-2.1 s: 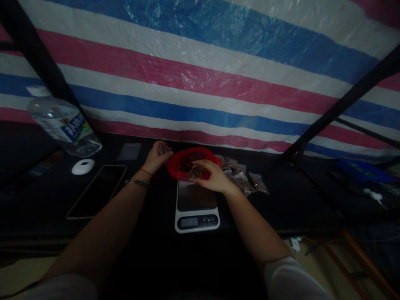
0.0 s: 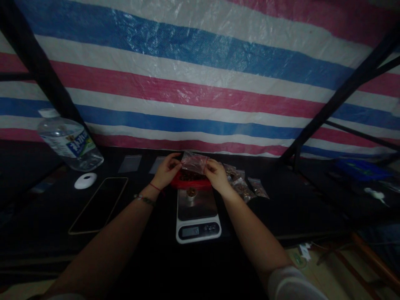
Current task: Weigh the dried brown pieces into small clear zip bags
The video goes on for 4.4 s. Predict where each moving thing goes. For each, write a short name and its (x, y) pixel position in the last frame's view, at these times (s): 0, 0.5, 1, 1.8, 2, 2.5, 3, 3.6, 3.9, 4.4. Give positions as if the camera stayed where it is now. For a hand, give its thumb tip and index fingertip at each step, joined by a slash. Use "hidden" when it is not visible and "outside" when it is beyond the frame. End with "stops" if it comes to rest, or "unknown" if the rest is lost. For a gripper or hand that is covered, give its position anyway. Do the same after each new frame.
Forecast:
small clear zip bag: (194, 163) (194, 169) (178, 165) (168, 164) (168, 164) (169, 163) stops
left hand: (182, 165)/(181, 155) (191, 176)/(196, 159) (186, 170)/(181, 156) (178, 168)/(171, 156) (176, 166)/(170, 156) (177, 166)/(172, 157) stops
right hand: (203, 168)/(198, 164) (195, 175)/(194, 167) (194, 183)/(191, 174) (190, 174)/(184, 173) (191, 180)/(187, 176) (194, 178)/(189, 177) (194, 173)/(190, 172) (193, 190)/(189, 191) (192, 193)/(187, 195) (191, 195)/(184, 190)

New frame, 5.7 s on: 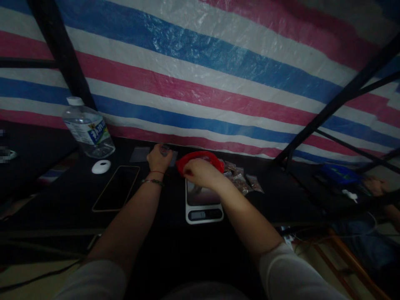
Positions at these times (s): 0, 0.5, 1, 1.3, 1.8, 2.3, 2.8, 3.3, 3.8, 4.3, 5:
small clear plastic cup: (198, 187) (198, 187) (198, 187) (198, 187) (198, 187) (198, 187) (198, 183) (197, 183) (198, 180) (204, 167) (205, 164)
small clear zip bag: (164, 151) (165, 151) (168, 151) (168, 151) (171, 152) (178, 154) (185, 158) (190, 162) (190, 162) (195, 166) (190, 163)
left hand: (170, 152)/(165, 147) (172, 152)/(167, 147) (175, 153)/(170, 148) (175, 153)/(171, 148) (178, 154)/(173, 148) (184, 157)/(180, 147) (192, 163)/(189, 152) (197, 166)/(195, 158) (195, 167)/(195, 158) (202, 174)/(201, 163) (198, 167)/(196, 159)
right hand: (185, 176)/(183, 178) (202, 184)/(201, 184) (203, 180)/(196, 180) (203, 181)/(198, 182) (208, 163)/(204, 167) (203, 178)/(200, 170) (200, 187)/(198, 179) (200, 185)/(195, 181) (201, 185)/(197, 175) (204, 172)/(204, 161) (209, 171)/(206, 154)

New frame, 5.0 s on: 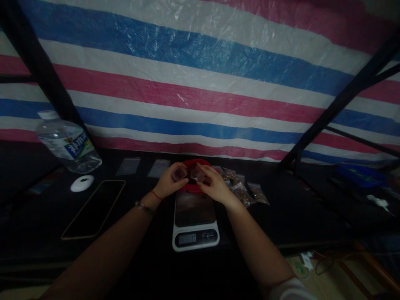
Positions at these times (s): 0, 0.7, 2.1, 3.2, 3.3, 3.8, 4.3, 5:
small clear plastic cup: (197, 174) (193, 207) stops
small clear zip bag: (179, 174) (167, 167) (177, 173) (171, 169) stops
left hand: (188, 179)/(186, 169) (175, 169)/(172, 162) (184, 179)/(184, 170) (180, 172)/(175, 170) stops
right hand: (200, 183)/(196, 163) (204, 197)/(200, 198) (180, 173)/(178, 174) (200, 185)/(193, 186) (202, 179)/(196, 183) (211, 224)/(209, 223) (217, 247)/(213, 235) (209, 180)/(204, 173)

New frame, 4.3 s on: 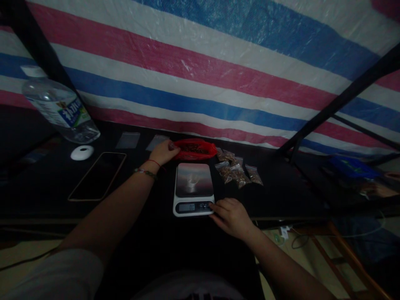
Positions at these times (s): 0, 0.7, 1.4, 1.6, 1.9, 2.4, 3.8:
small clear zip bag: (172, 147) (172, 146) (178, 156) (178, 159) (180, 161) (174, 147) (172, 144)
left hand: (180, 149)/(175, 148) (180, 149)/(176, 148) (185, 163)/(185, 161) (185, 166)/(184, 165) (186, 170)/(185, 169) (182, 150)/(179, 147) (178, 147)/(175, 136)
right hand: (212, 215)/(210, 206) (209, 159)/(205, 152) (205, 162)/(203, 165) (198, 154)/(191, 155) (204, 152)/(200, 151) (197, 161)/(194, 153) (197, 157)/(192, 155)

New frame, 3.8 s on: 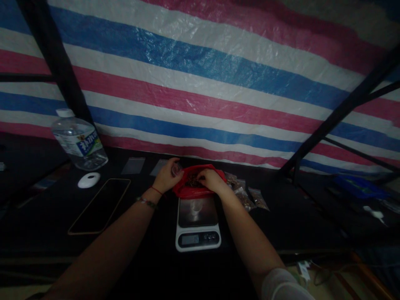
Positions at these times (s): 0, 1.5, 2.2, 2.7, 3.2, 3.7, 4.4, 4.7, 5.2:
left hand: (183, 172)/(180, 161) (182, 173)/(183, 165) (182, 173)/(182, 165) (182, 173)/(182, 165) (182, 173)/(181, 165) (181, 173)/(181, 164) (181, 172)/(180, 164) (181, 172)/(180, 164) (180, 177)/(184, 170)
right hand: (201, 181)/(196, 179) (198, 180)/(193, 178) (196, 208)/(191, 209) (194, 199)/(192, 200) (196, 199)/(192, 199) (195, 190)/(190, 192) (200, 193)/(197, 195) (198, 179)/(195, 181) (191, 185)/(185, 180)

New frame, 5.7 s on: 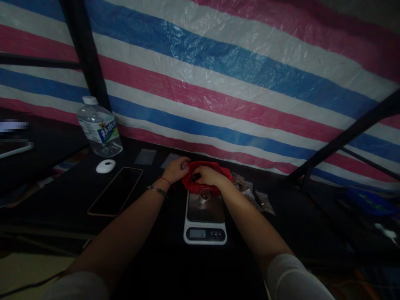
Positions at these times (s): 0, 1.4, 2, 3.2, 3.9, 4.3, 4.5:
right hand: (197, 183)/(190, 179) (203, 181)/(196, 179) (206, 182)/(200, 177) (206, 180)/(199, 180) (209, 178)/(203, 176) (205, 194)/(200, 197) (205, 195)/(200, 198)

